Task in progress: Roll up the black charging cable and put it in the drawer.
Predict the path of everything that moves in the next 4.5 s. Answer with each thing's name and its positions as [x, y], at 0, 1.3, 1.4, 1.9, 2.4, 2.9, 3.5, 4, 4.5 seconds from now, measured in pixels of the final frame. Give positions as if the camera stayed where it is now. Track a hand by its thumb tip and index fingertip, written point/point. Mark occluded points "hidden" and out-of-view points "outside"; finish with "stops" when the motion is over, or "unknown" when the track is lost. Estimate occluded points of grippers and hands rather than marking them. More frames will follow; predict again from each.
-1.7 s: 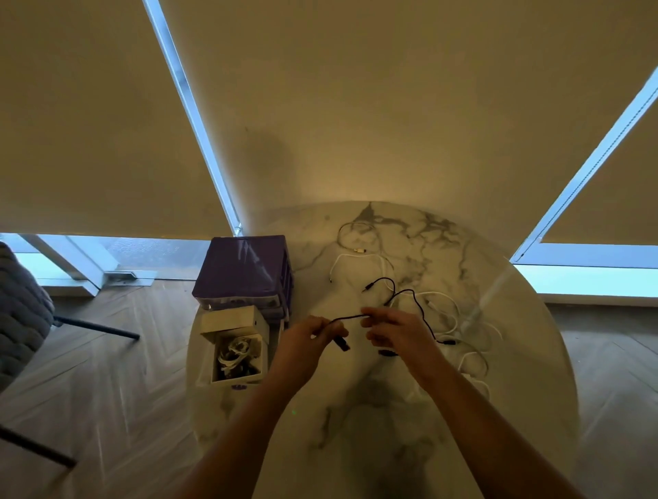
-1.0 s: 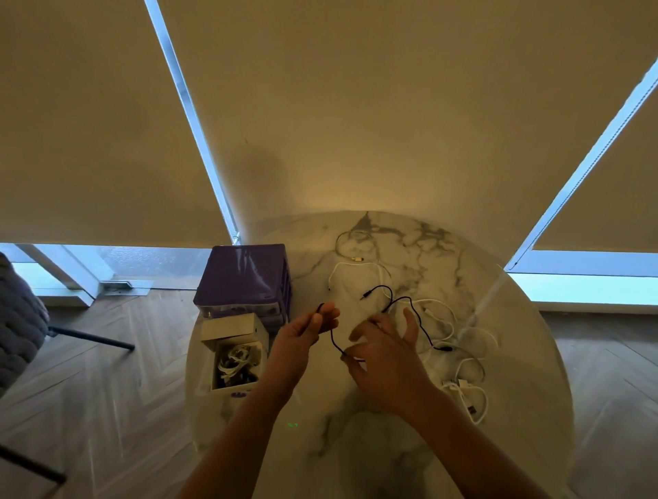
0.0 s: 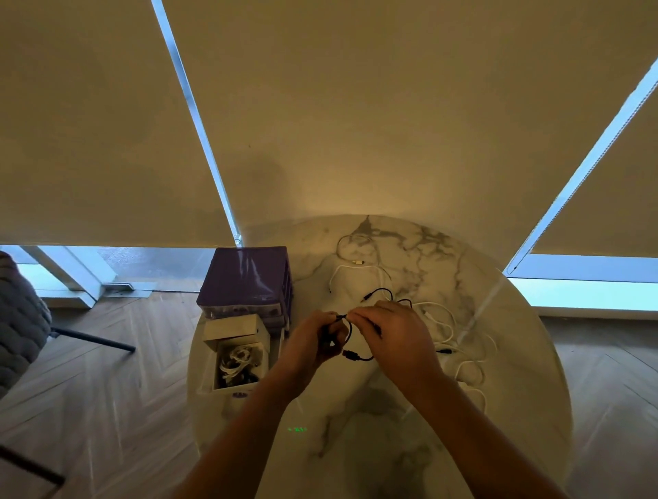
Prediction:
black charging cable: [349, 333] [363, 310] [364, 311] [366, 312] [358, 309] [359, 314] [352, 290] [360, 289] [361, 298]
left hand: [335, 319]/[329, 332] [357, 284]/[361, 291] [358, 283]/[363, 286] [354, 301]/[364, 289] [355, 293]/[358, 292] [357, 293]/[359, 297] [334, 273]/[337, 272] [344, 280]/[348, 280] [355, 287]/[357, 285]
right hand: [353, 312]/[348, 314] [374, 290]/[369, 276] [371, 293]/[366, 282] [378, 297]/[374, 304] [368, 297]/[362, 302] [369, 294]/[365, 296] [358, 318]/[349, 313] [376, 298]/[360, 291] [356, 312]/[343, 309]

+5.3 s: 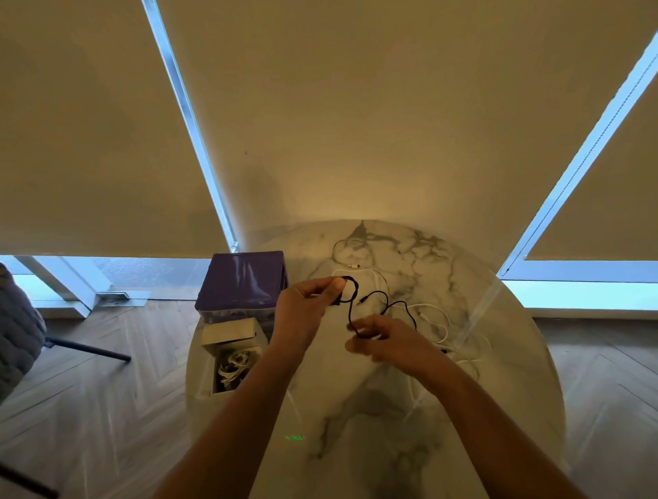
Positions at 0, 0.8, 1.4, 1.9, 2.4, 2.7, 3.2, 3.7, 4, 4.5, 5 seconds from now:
black charging cable: [349, 296] [357, 313] [343, 311] [353, 304] [358, 305] [362, 304] [343, 302] [353, 301] [350, 303] [349, 313] [355, 311]
left hand: [341, 279]/[342, 275] [349, 296]/[353, 284] [331, 285]/[333, 284] [338, 291]/[341, 293] [345, 293]/[348, 294] [347, 296]/[351, 296] [331, 278]/[335, 279] [345, 291]/[347, 283] [344, 286]/[341, 293] [350, 293]/[354, 302] [352, 288]/[356, 298]
right hand: [345, 341]/[344, 329] [369, 295]/[358, 285] [350, 325]/[350, 318] [377, 297]/[371, 291] [372, 295]/[363, 296] [351, 311]/[356, 300] [339, 344]/[332, 338] [355, 322]/[362, 308] [360, 312]/[360, 300] [363, 305]/[366, 301] [363, 304]/[357, 300]

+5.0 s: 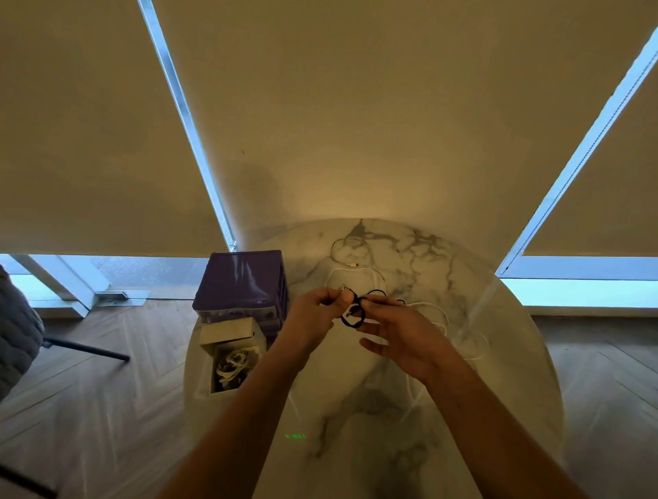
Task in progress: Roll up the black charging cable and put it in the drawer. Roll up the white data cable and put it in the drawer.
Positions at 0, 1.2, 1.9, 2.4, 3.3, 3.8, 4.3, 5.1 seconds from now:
black charging cable: [353, 311] [349, 303] [343, 301] [337, 305] [263, 350] [228, 353] [226, 359] [237, 359]
left hand: [349, 288]/[353, 298] [347, 286]/[350, 297] [335, 282]/[345, 292] [326, 287]/[322, 280] [253, 345]/[262, 348] [223, 388]/[206, 385] [223, 388]/[207, 389] [328, 364]/[328, 365]
right hand: [360, 304]/[355, 300] [345, 311]/[333, 317] [352, 304]/[349, 311] [346, 308]/[341, 306] [283, 349]/[284, 354] [242, 348]/[252, 355] [251, 346]/[269, 356] [382, 362]/[377, 361]

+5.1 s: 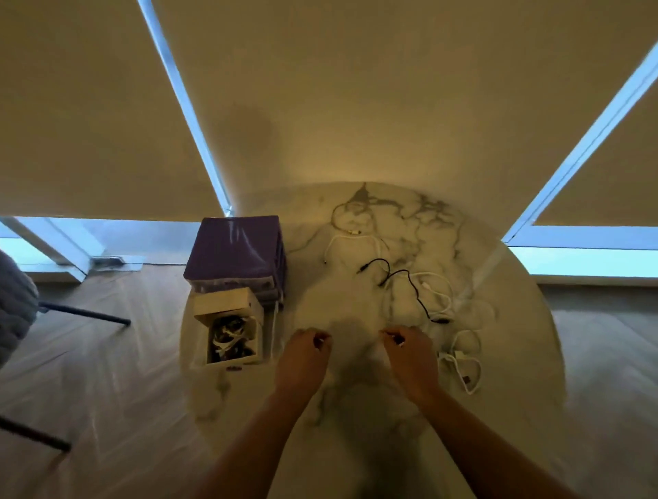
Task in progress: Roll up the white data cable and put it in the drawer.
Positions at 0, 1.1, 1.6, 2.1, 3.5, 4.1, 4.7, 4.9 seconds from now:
white data cable: [463, 358] [399, 322] [419, 304] [376, 296] [403, 284] [359, 283] [362, 283] [367, 276]
left hand: [329, 336]/[329, 336] [388, 350]/[391, 366] [360, 312]/[361, 334] [331, 266]/[353, 276] [304, 242]/[312, 261] [317, 230]/[337, 232] [349, 261]/[363, 258] [352, 268]/[369, 284]
right hand: [385, 334]/[379, 333] [412, 308]/[407, 312] [445, 296]/[443, 291] [401, 331]/[399, 308] [424, 292]/[426, 289] [366, 305]/[358, 318] [381, 289]/[382, 301] [381, 276]/[373, 285]

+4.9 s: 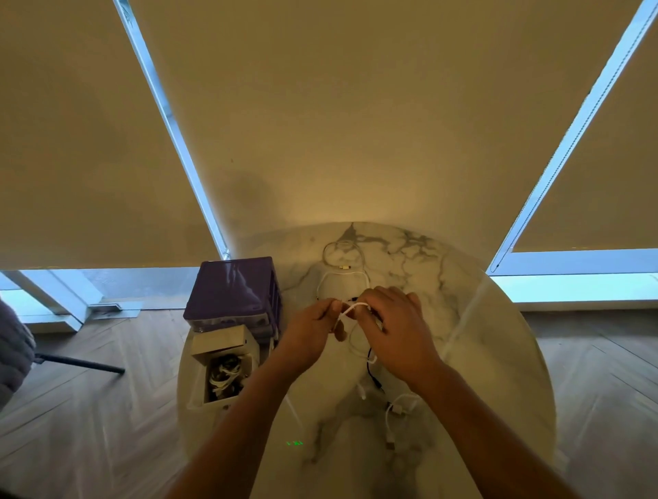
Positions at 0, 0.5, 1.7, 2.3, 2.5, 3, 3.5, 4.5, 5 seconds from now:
white data cable: [352, 308] [352, 299] [313, 323] [342, 329] [340, 332] [346, 331] [343, 325] [341, 315] [339, 323]
left hand: [337, 300]/[353, 315] [339, 283]/[338, 321] [294, 295]/[313, 289] [331, 324]/[345, 343] [334, 321]/[334, 344] [341, 317]/[325, 335] [340, 308]/[332, 331] [335, 318]/[342, 312] [333, 320]/[342, 319]
right hand: [360, 305]/[355, 315] [367, 297]/[354, 289] [330, 350]/[343, 355] [349, 315]/[356, 319] [353, 316]/[354, 317] [356, 315]/[341, 305] [347, 321]/[343, 332] [352, 310]/[346, 329] [350, 314]/[346, 334]

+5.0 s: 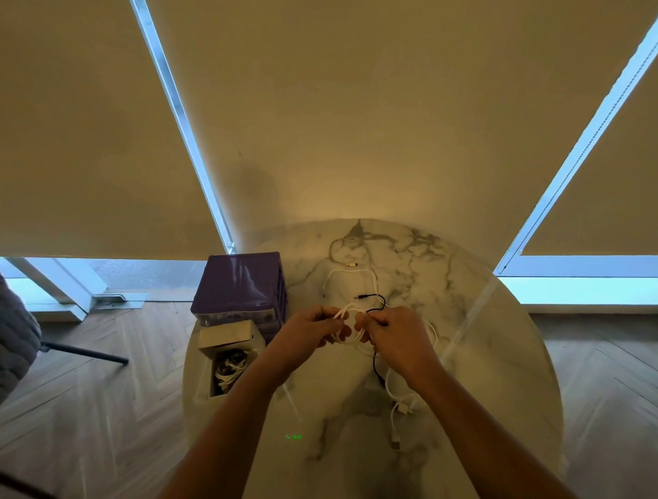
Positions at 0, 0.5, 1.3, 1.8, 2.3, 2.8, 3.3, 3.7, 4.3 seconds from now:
white data cable: [350, 321] [348, 321] [326, 296] [346, 309] [353, 313] [353, 309] [339, 296] [328, 290] [336, 292]
left hand: [344, 319]/[352, 317] [337, 317]/[343, 317] [311, 294]/[318, 294] [327, 303]/[335, 306] [338, 309]/[342, 308] [335, 304]/[338, 302] [323, 293]/[330, 294] [313, 289]/[322, 287] [322, 287]/[330, 286]
right hand: [360, 313]/[356, 332] [360, 311]/[352, 325] [357, 365]/[348, 371] [365, 325]/[350, 327] [362, 309]/[352, 307] [343, 335]/[336, 312] [352, 359]/[353, 348] [376, 363]/[369, 360] [373, 340]/[359, 322]

